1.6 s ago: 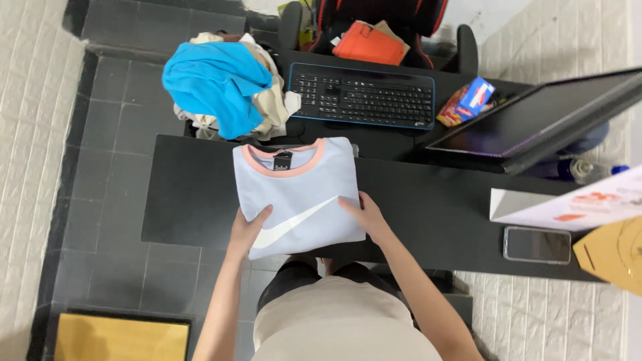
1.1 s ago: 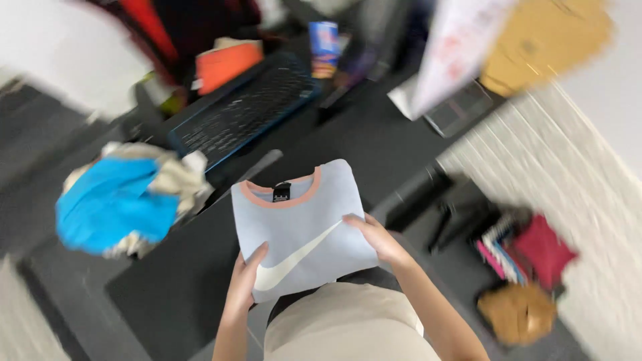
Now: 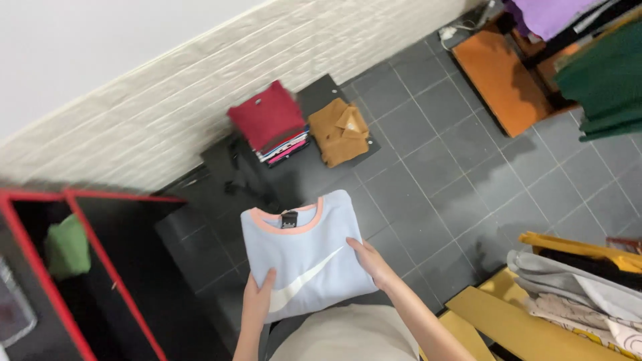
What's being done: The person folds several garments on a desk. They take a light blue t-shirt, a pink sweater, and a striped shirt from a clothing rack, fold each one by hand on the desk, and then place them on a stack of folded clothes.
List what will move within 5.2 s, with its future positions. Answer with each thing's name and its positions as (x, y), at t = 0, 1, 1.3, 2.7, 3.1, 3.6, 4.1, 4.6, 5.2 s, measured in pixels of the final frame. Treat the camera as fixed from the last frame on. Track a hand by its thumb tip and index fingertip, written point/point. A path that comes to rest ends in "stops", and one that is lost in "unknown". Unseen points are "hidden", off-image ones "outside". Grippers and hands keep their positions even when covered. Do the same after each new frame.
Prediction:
light blue t-shirt with peach collar: (304, 256) (349, 128) (342, 133) hidden hidden hidden hidden hidden hidden
left hand: (272, 267)/(262, 262) (338, 100)/(336, 96) (327, 109)/(325, 102) unknown
right hand: (348, 238)/(341, 236) (359, 138)/(359, 147) (352, 146)/(352, 154) (322, 354)/(324, 346) outside outside outside outside outside

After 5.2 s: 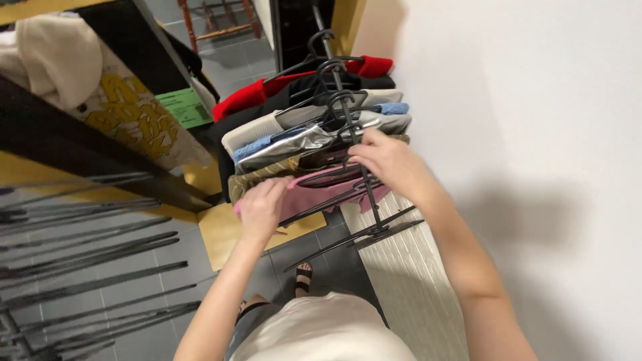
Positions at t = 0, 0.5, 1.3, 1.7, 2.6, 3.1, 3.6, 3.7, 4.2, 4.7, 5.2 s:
pink sweater: (311, 198) (284, 204) (254, 266) (261, 306) outside outside outside outside outside hidden outside
black clothes hanger: (341, 172) (316, 101) (330, 165) (327, 202) hidden hidden hidden hidden hidden hidden hidden
left hand: (289, 186)/(291, 180) (221, 203)/(233, 201) (238, 279)/(245, 271) (223, 349)/(228, 337) outside outside outside outside unknown
right hand: (352, 157)/(353, 156) (394, 123)/(385, 124) (369, 154)/(349, 147) (325, 261)/(305, 252) outside outside outside outside unknown

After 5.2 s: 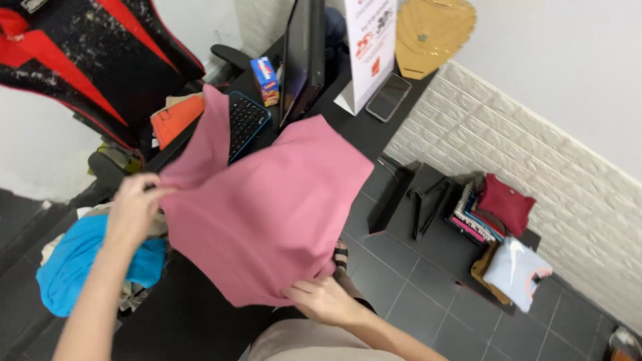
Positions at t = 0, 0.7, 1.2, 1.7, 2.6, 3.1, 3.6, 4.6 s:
pink sweater: (271, 216) (277, 205) (279, 206) (285, 206) (276, 214) (275, 214) (275, 214) (281, 222)
left hand: (157, 196)/(178, 189) (236, 229)/(213, 223) (227, 258)/(196, 272) (269, 269)/(247, 278) (175, 271)/(167, 277) (226, 245)/(201, 249) (244, 268)/(224, 263) (309, 301)/(304, 304)
right hand: (293, 294)/(286, 291) (285, 163)/(283, 139) (288, 168)/(281, 146) (290, 168)/(283, 146) (301, 166)/(293, 144) (295, 162)/(290, 137) (340, 166)/(331, 149) (379, 186)/(376, 179)

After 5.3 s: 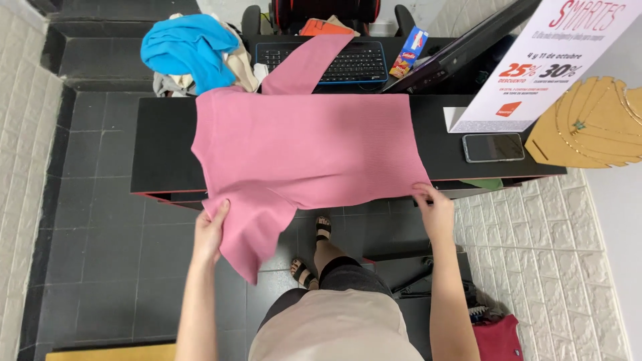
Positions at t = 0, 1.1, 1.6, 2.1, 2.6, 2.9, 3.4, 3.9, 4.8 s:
pink sweater: (306, 152) (304, 123) (297, 117) (303, 119) (302, 116) (304, 123) (304, 120) (301, 113) (302, 131)
left hand: (228, 198)/(228, 207) (230, 178)/(210, 180) (258, 176)/(262, 184) (269, 134)/(277, 134) (267, 112)/(275, 119) (236, 121)/(238, 129) (234, 128)/(241, 138) (223, 148)/(217, 163) (219, 165)/(210, 176)
right hand: (409, 193)/(415, 183) (370, 142)/(371, 137) (288, 197)/(277, 173) (342, 155)/(331, 137) (417, 116)/(415, 108) (428, 111)/(426, 109) (429, 108)/(431, 107) (388, 117)/(389, 107) (395, 141)/(406, 147)

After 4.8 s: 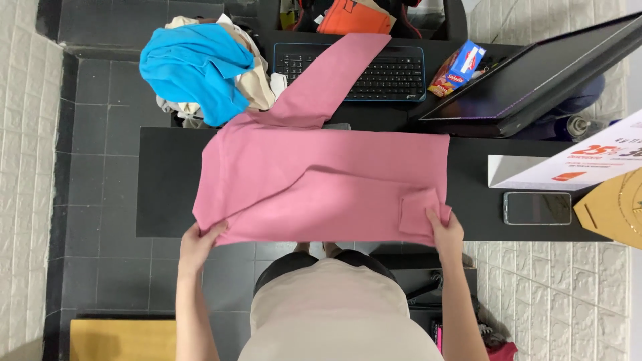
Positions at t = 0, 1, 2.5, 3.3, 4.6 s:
pink sweater: (321, 183) (324, 179) (324, 173) (320, 198) (316, 201)
left hand: (229, 223)/(218, 229) (272, 190)/(261, 167) (231, 111)/(228, 127) (261, 148)/(240, 150) (282, 242)/(286, 221)
right hand: (425, 207)/(437, 208) (389, 208)/(408, 185) (416, 151)/(416, 149) (395, 198)/(390, 187) (326, 176)/(304, 179)

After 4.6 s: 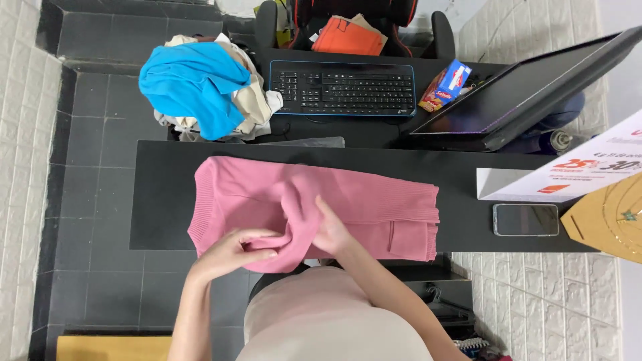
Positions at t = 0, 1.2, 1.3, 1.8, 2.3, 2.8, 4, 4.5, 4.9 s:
pink sweater: (311, 213) (322, 213) (322, 211) (319, 209) (318, 204) (301, 214) (319, 207) (307, 199) (307, 204)
left hand: (277, 254)/(281, 233) (275, 189)/(268, 180) (267, 188)/(260, 181) (297, 186)/(298, 164) (390, 227)/(403, 207) (397, 217)/(432, 207) (344, 191)/(351, 187) (239, 200)/(215, 190) (231, 190)/(201, 181)
right hand: (321, 189)/(300, 191) (447, 218)/(454, 209) (451, 217)/(459, 208) (452, 214)/(456, 202) (410, 214)/(421, 208) (403, 230)/(434, 236) (346, 225)/(359, 204) (326, 197)/(337, 168) (257, 268)/(246, 259)

